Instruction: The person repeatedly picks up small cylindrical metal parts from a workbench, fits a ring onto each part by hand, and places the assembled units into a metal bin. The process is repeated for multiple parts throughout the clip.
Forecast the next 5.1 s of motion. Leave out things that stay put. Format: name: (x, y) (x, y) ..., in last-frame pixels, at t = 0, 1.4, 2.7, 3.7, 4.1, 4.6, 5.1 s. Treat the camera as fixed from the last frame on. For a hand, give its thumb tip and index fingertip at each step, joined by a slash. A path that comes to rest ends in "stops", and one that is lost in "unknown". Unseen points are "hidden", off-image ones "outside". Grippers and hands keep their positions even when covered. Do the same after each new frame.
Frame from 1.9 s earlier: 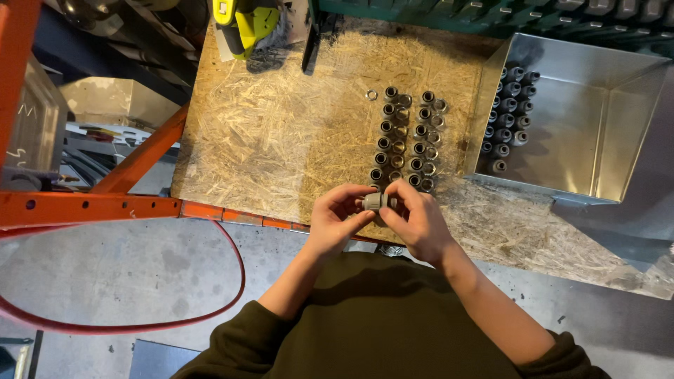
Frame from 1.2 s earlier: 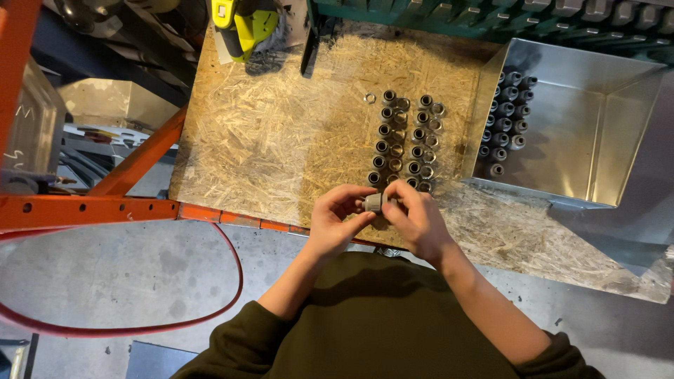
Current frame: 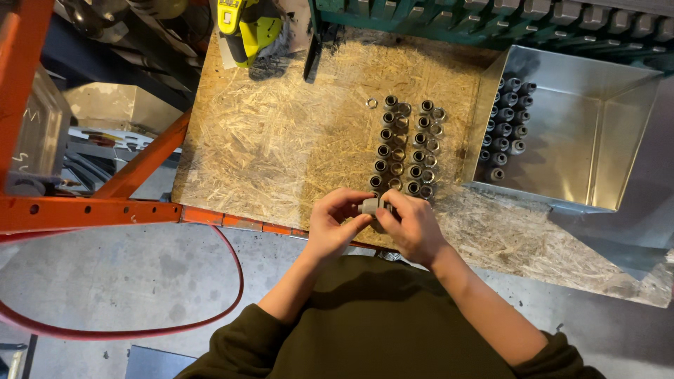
grey cylindrical metal fitting: (370, 206) (366, 200) (322, 170) (334, 171) (354, 190) (370, 198) (375, 203)
thin metal ring: (372, 103) (372, 103) hidden (339, 164) (361, 186) (380, 197) (387, 201)
left hand: (371, 214)/(369, 192) (370, 210)/(365, 187) (318, 172)/(318, 164) (326, 169)/(329, 171) (349, 181)/(352, 193) (369, 196)/(368, 195) (380, 205)/(375, 196)
right hand: (373, 206)/(382, 208) (373, 185)/(378, 221) (364, 111)/(372, 118) (343, 171)/(341, 164) (367, 192)/(356, 176) (379, 201)/(385, 203) (393, 189)/(388, 218)

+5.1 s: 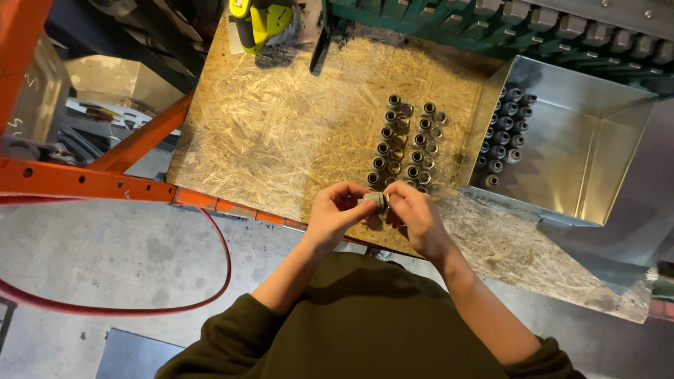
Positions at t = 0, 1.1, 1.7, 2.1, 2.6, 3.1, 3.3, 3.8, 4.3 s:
grey cylindrical metal fitting: (374, 201) (363, 212) (360, 213) (362, 211) (361, 212) (371, 209) (393, 218) (533, 173) (515, 169)
left hand: (379, 204)/(374, 195) (376, 215)/(372, 203) (379, 217)/(375, 205) (380, 217)/(376, 203) (375, 220)/(371, 202) (376, 216)/(370, 201) (390, 225)/(380, 215) (359, 203)/(359, 199) (341, 185)/(341, 183)
right hand: (393, 189)/(385, 217) (383, 197)/(381, 236) (386, 194)/(387, 239) (382, 208)/(377, 214) (383, 201)/(381, 231) (379, 226)/(377, 195) (392, 226)/(387, 212) (508, 177)/(526, 173) (493, 180)/(507, 173)

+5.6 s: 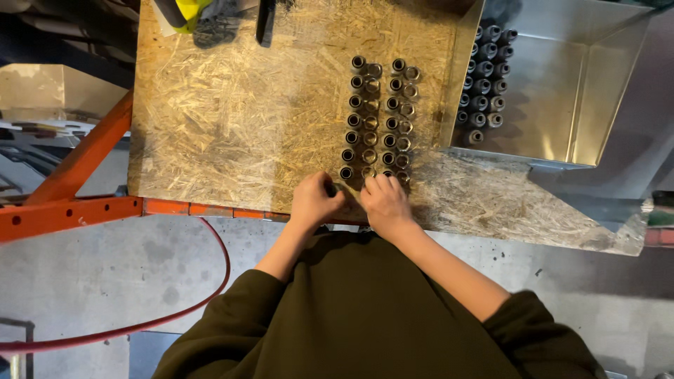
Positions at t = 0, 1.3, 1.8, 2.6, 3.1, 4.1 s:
grey cylindrical metal fitting: (331, 189) (353, 180) (357, 187) (365, 191) (361, 202) (364, 193)
thin metal ring: hidden (363, 181) (367, 189) (375, 192) (372, 205) (380, 193)
left hand: (345, 194)/(329, 185) (348, 181)/(347, 172) (354, 172)/(354, 185) (361, 185)/(367, 181) (363, 181)/(369, 195) (375, 212)/(368, 179)
right hand: (367, 199)/(368, 198) (359, 190)/(364, 190) (369, 195)/(368, 178) (374, 205)/(376, 185) (375, 204)/(375, 203) (374, 197)/(389, 186)

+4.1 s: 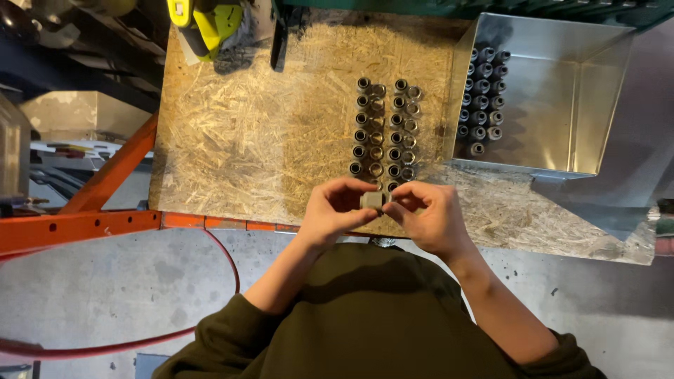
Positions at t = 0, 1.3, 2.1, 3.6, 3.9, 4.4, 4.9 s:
grey cylindrical metal fitting: (372, 201) (382, 209) (382, 212) (386, 213) stops
thin metal ring: (386, 200) (395, 207) (395, 208) (397, 210) (398, 212) (398, 211) hidden
left hand: (382, 219)/(375, 189) (385, 221)/(381, 191) (387, 225)/(381, 195) (391, 225)/(385, 195) (391, 226)/(386, 197) (392, 226)/(386, 197) (396, 228)/(393, 201)
right hand: (381, 204)/(395, 194) (405, 199)/(395, 220) (395, 208)/(392, 217) (401, 206)/(391, 214) (396, 209)/(389, 211) (397, 209)/(388, 205) (402, 199)/(397, 224)

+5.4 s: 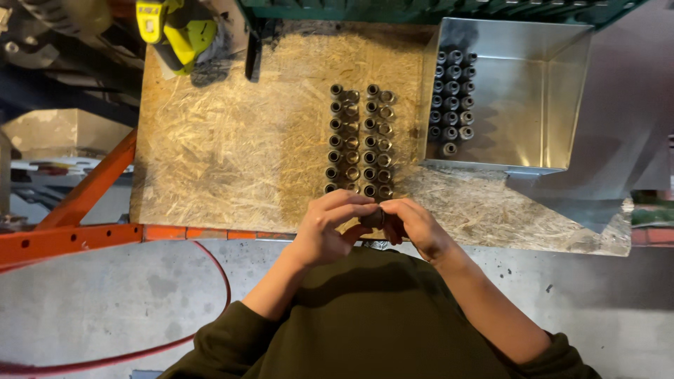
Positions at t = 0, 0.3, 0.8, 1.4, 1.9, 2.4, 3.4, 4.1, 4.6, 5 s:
grey cylindrical metal fitting: (372, 217) (392, 199) (473, 122) (483, 64) stops
grey cylindrical metal fitting: (331, 188) (331, 188) (331, 188) (331, 188) (331, 188) (331, 188) (315, 205) (329, 201) stops
thin metal ring: hidden hidden hidden (353, 185) (353, 185) (353, 185) hidden (337, 200) stops
left hand: (376, 225)/(375, 212) (392, 216)/(383, 192) (397, 180)/(394, 164) (343, 181)/(342, 172) (336, 182)/(333, 174) (324, 184)/(324, 176) (324, 212)/(319, 195) (325, 200)/(320, 195) (337, 195)/(332, 206) (338, 209)/(332, 191)
right hand: (386, 206)/(374, 214) (393, 213)/(385, 184) (456, 142)/(466, 123) (476, 78)/(488, 63) (481, 82)/(494, 59) (451, 167)/(455, 151) (354, 202)/(355, 205) (336, 210)/(339, 208) (347, 211)/(337, 197) (340, 208)/(339, 192)

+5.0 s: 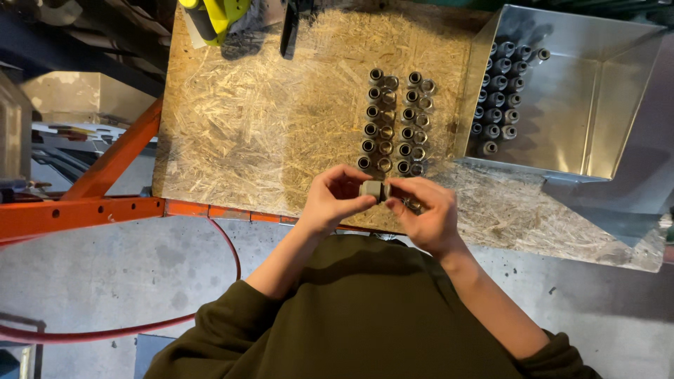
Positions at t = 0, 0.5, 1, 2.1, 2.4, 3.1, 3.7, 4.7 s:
grey cylindrical metal fitting: (372, 191) (378, 197) (380, 199) (379, 202) (381, 203) (384, 204) (382, 204) (375, 205)
thin metal ring: (386, 191) (392, 197) (394, 199) (395, 204) (397, 205) (397, 204) (396, 206) (388, 206)
left hand: (376, 199)/(369, 179) (384, 209)/(377, 180) (385, 212)/(379, 183) (383, 215)/(378, 189) (384, 215)/(379, 191) (389, 218)/(384, 191) (388, 219)/(382, 190) (380, 221)/(375, 192)
right hand: (383, 200)/(385, 182) (395, 187)/(389, 209) (394, 200)/(388, 201) (394, 209)/(396, 208) (402, 204)/(400, 214) (397, 208)/(397, 208) (393, 205)/(400, 216) (385, 211)/(391, 208)

